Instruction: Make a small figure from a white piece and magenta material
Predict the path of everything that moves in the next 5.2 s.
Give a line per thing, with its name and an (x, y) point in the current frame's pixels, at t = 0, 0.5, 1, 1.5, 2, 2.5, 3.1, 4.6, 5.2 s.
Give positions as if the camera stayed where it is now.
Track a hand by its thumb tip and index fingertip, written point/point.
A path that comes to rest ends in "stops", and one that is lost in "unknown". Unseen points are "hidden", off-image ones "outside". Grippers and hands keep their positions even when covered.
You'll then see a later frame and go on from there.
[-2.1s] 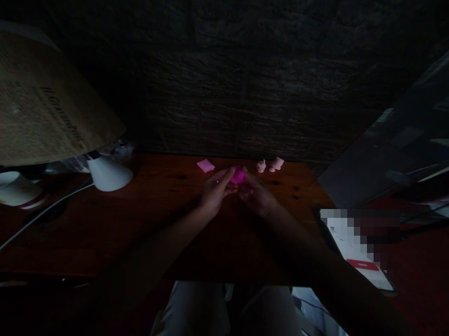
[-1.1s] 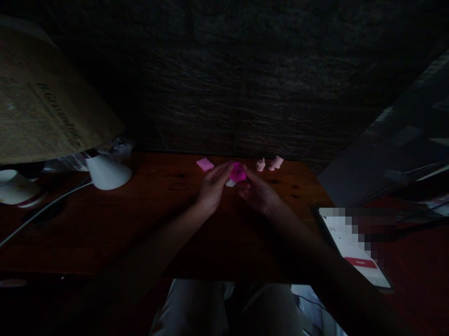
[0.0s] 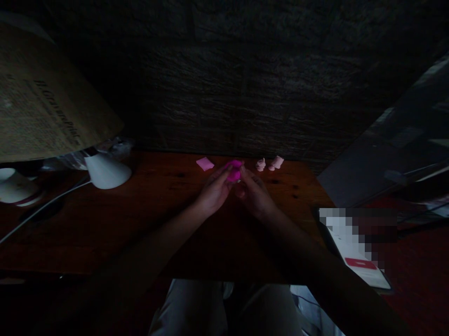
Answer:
magenta modeling clay: (234, 171) (235, 172) (238, 164) (240, 171) (241, 173) (240, 175) (241, 181) (229, 176) (233, 180)
left hand: (234, 165)/(237, 166) (234, 163)/(238, 166) (241, 170)/(237, 157) (243, 181)/(247, 163) (242, 182)/(247, 164) (245, 181)/(247, 167) (248, 186)/(247, 171) (234, 162)/(239, 161) (229, 163)/(236, 168)
right hand: (240, 166)/(236, 175) (237, 169)/(233, 174) (242, 164)/(240, 166) (244, 165)/(239, 171) (244, 164)/(240, 174) (244, 158)/(237, 176) (241, 163)/(234, 181) (231, 170)/(228, 176) (234, 163)/(226, 181)

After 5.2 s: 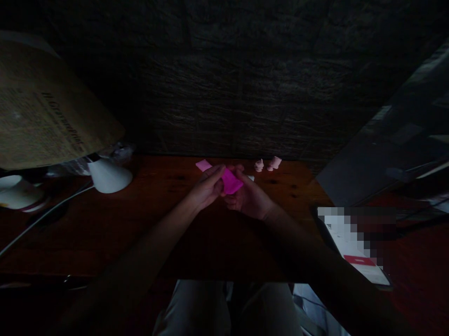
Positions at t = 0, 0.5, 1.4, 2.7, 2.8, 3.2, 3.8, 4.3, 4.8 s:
magenta modeling clay: (231, 182) (231, 183) (226, 185) (239, 177) (241, 178) (237, 184) (237, 181) (234, 180) (234, 176)
left hand: (226, 166)/(234, 170) (229, 167)/(235, 170) (226, 161)/(243, 172) (241, 181)/(240, 169) (243, 182)/(242, 170) (238, 167)/(240, 168) (237, 166)/(239, 181) (236, 169)/(238, 176) (231, 165)/(237, 172)
right hand: (232, 166)/(224, 184) (234, 165)/(224, 184) (221, 191)/(217, 184) (242, 163)/(235, 172) (245, 161)/(234, 174) (239, 166)/(232, 172) stops

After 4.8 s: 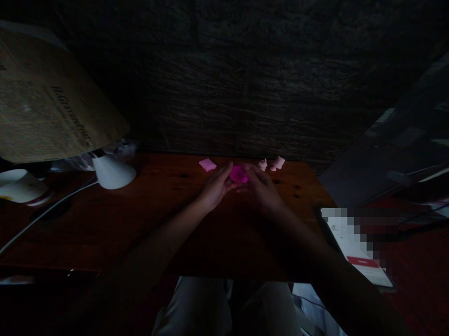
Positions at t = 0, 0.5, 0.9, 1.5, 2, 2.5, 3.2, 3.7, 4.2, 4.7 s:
magenta modeling clay: (239, 175) (241, 172) (242, 175) (244, 182) (240, 179) (241, 176) (244, 176) (240, 186) stops
left hand: (236, 164)/(241, 170) (239, 167)/(243, 168) (242, 171)/(242, 171) (242, 170)/(244, 176) (240, 168)/(241, 177) (237, 165)/(242, 175) (254, 182)/(247, 168) (233, 162)/(247, 174) (239, 165)/(250, 182) (239, 166)/(250, 179)
right hand: (244, 166)/(236, 169) (247, 165)/(240, 167) (240, 171)/(236, 168) (241, 173)/(230, 171) (242, 170)/(227, 167) (247, 163)/(231, 172) (248, 161)/(241, 175) (239, 175)/(242, 160) (245, 165)/(239, 179) (241, 169)/(236, 167)

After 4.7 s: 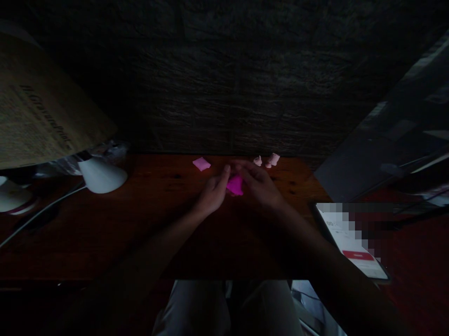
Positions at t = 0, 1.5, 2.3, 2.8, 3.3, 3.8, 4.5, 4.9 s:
magenta modeling clay: (235, 185) (244, 179) (245, 179) (248, 178) (244, 172) (241, 173) (237, 171) (236, 171)
left hand: (231, 164)/(243, 177) (247, 187)/(244, 168) (243, 189)/(245, 177) (246, 186)/(245, 172) (242, 180)/(241, 162) (239, 174)/(241, 167) (243, 180)/(236, 167) (244, 181)/(236, 168)
right hand: (233, 167)/(228, 165) (241, 167)/(235, 159) (241, 170)/(233, 161) (250, 156)/(234, 161) (241, 165)/(240, 164) (250, 155)/(247, 170) (245, 158)/(240, 169) (244, 159)/(239, 160)

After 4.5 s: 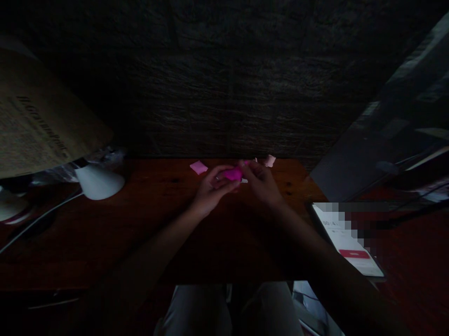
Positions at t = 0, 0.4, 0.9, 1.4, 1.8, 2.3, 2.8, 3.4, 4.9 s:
magenta modeling clay: (234, 175) (233, 174) (238, 176) (238, 175) (237, 178) (232, 177) (230, 183) (230, 178) (228, 185)
left hand: (239, 183)/(233, 170) (240, 184)/(232, 172) (243, 187)/(236, 173) (241, 184)/(235, 172) (235, 177)/(235, 173) (225, 166)/(239, 176) (233, 173)/(239, 180) (233, 174)/(234, 173) (231, 175)/(233, 176)
right hand: (240, 162)/(237, 173) (239, 163)/(235, 164) (250, 156)/(246, 155) (247, 159)/(242, 162) (246, 161)/(244, 160) (236, 166)/(236, 158) (233, 171)/(231, 168) (233, 171)/(234, 159) (229, 177)/(221, 171)

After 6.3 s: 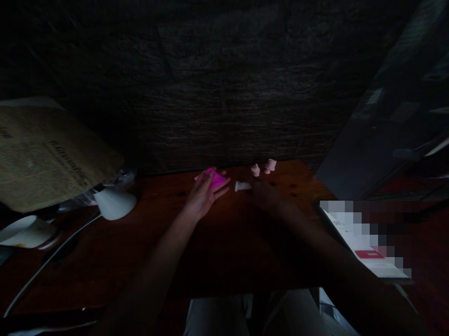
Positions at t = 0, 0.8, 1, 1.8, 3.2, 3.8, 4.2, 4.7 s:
magenta modeling clay: (216, 179) (225, 184) (225, 181) (229, 186) (232, 184) stops
left hand: (217, 170)/(216, 172) (227, 179)/(225, 177) (227, 177)/(224, 175) (234, 185)/(230, 183) (234, 188)/(234, 186) (234, 187)/(235, 185) stops

